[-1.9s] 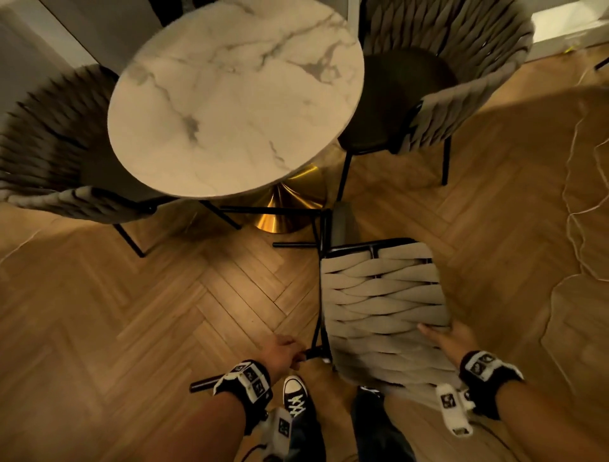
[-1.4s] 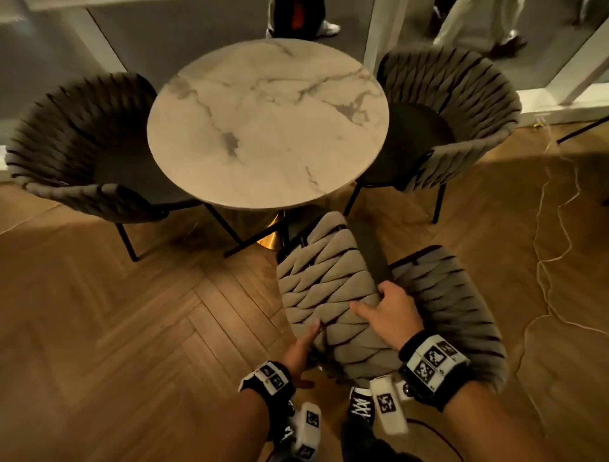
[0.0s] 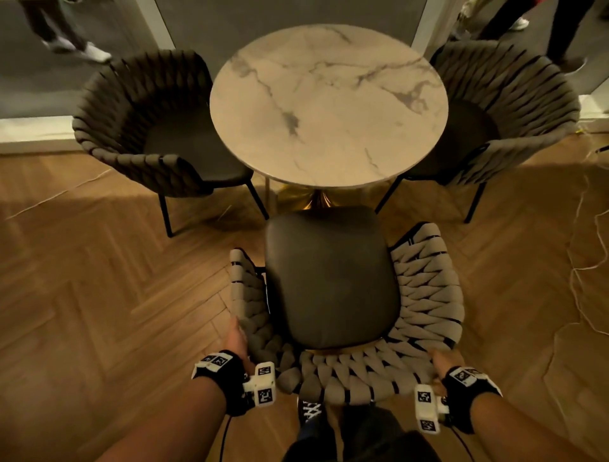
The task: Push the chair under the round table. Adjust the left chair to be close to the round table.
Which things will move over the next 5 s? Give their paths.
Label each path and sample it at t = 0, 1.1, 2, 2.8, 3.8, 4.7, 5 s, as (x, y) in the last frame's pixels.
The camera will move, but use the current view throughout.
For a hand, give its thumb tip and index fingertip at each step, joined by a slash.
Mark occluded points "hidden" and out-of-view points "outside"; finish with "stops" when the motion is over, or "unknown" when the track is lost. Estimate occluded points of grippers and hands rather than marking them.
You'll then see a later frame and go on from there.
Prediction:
grey woven armchair: (341, 310) (340, 263) (343, 235) stops
grey woven armchair: (160, 131) (160, 131) (160, 131) (149, 117) (168, 114) (155, 123) (156, 125)
left hand: (249, 314)/(268, 331) (246, 258)/(250, 277) (204, 226)/(210, 232) (83, 128)/(85, 136) (145, 149)/(135, 142) (131, 165)/(123, 162) (132, 167)/(124, 166)
right hand: (431, 353)/(440, 357) (409, 285)/(415, 292) (302, 205)/(298, 206) (174, 154)/(172, 157) (167, 148)/(174, 148) (161, 167)/(166, 165) (162, 170)/(166, 168)

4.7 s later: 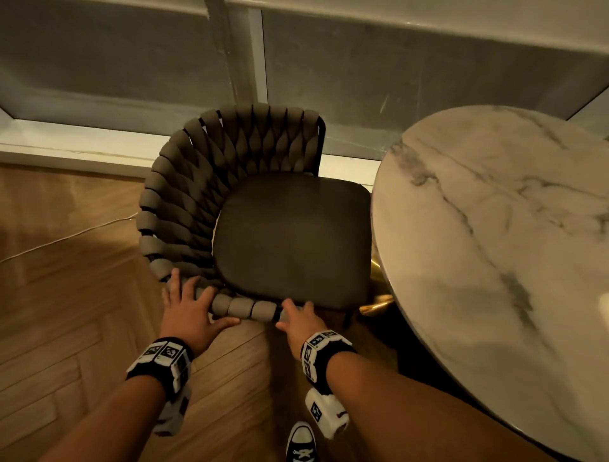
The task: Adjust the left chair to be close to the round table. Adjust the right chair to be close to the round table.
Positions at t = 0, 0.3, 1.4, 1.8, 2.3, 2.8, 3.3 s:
grey woven armchair: (259, 219) (260, 222) (268, 223) (269, 222) (269, 222) (257, 185) (257, 185)
left hand: (238, 319)/(216, 295) (240, 323)/(216, 301) (249, 328)/(227, 305) (248, 323)/(227, 297) (248, 318)/(232, 301) unknown
right hand: (281, 324)/(284, 314) (283, 329)/(285, 319) (294, 331)/(296, 316) (302, 338)/(295, 316) (325, 350)/(319, 340) unknown

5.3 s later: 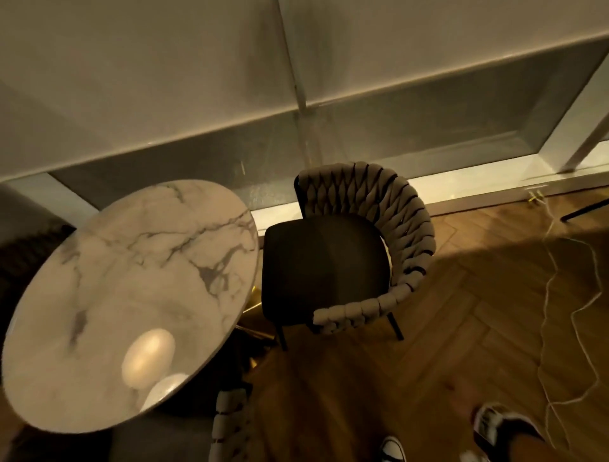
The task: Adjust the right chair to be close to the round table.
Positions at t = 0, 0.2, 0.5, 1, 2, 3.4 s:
grey woven armchair: (347, 250) (347, 250) (348, 244) (344, 236) (355, 251) (353, 242)

